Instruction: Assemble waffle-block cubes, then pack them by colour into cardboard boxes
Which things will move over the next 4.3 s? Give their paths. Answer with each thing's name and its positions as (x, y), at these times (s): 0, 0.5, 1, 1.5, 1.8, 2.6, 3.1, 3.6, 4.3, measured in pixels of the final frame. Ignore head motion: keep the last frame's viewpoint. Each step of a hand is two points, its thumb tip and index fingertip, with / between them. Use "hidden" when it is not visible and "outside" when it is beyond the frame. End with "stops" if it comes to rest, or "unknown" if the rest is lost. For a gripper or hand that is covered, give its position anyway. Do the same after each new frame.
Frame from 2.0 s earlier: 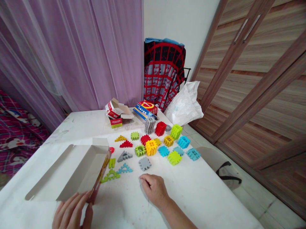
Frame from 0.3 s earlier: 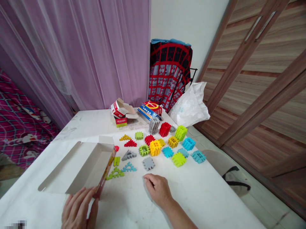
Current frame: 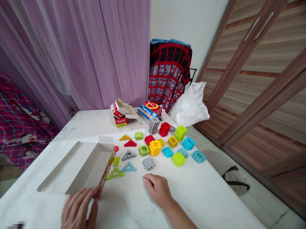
right hand: (147, 180)/(142, 180) (147, 179)/(143, 180) (147, 179)/(143, 180) (147, 180)/(143, 180) (147, 179)/(143, 180) (148, 183)/(143, 183) (157, 188)/(152, 186) (168, 186)/(162, 185) (170, 188)/(164, 188)

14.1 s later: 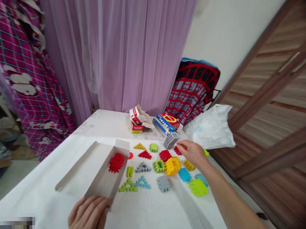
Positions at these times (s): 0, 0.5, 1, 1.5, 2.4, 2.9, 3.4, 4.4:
red waffle blocks: (177, 150) (180, 147) (183, 146) (134, 159) (112, 177) stops
red waffle blocks: hidden hidden hidden (180, 150) (180, 150) (180, 150) (180, 149) (156, 152)
right hand: (179, 146)/(175, 145) (179, 148)/(184, 143) (182, 146)/(186, 143) (132, 169)/(132, 151) (170, 151)/(168, 152) (185, 147)/(187, 142) (178, 152)/(182, 147) (155, 160)/(154, 148)

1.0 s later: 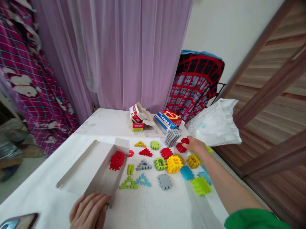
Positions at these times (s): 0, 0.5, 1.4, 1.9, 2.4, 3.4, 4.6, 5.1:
red waffle blocks: (184, 143) (132, 158) (112, 176) stops
red waffle blocks: hidden (180, 148) (180, 148) (180, 148) (180, 146) (154, 151) (102, 192) (102, 192)
left hand: (101, 207)/(107, 200) (100, 205)/(96, 194) (100, 206)/(94, 192) unknown
right hand: (182, 143)/(187, 140) (129, 169)/(130, 150) (170, 149)/(168, 150) (186, 145)/(187, 140) (179, 150)/(183, 145) (153, 159)/(153, 146) (150, 152)/(145, 153) (181, 149)/(182, 145)

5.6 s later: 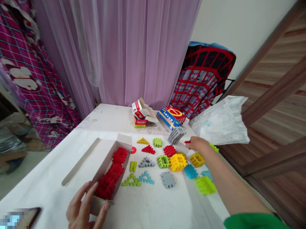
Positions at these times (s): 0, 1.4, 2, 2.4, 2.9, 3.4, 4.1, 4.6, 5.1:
red waffle blocks: (188, 144) (105, 178) (110, 177) (110, 177) (110, 177) hidden hidden hidden hidden
red square waffle piece: (169, 150) (169, 150) (169, 150) (167, 150) (164, 144) (110, 167) (113, 172) stops
red square waffle piece: hidden hidden hidden hidden (166, 154) (166, 154) (166, 154) (167, 152) (164, 148)
right hand: (187, 146)/(189, 144) (114, 179)/(111, 184) (156, 145)/(152, 147) (166, 153)/(168, 146) (163, 149)/(163, 142) (110, 175)/(111, 162) (170, 151)/(171, 149) (165, 155)/(167, 150) (164, 150)/(165, 144)

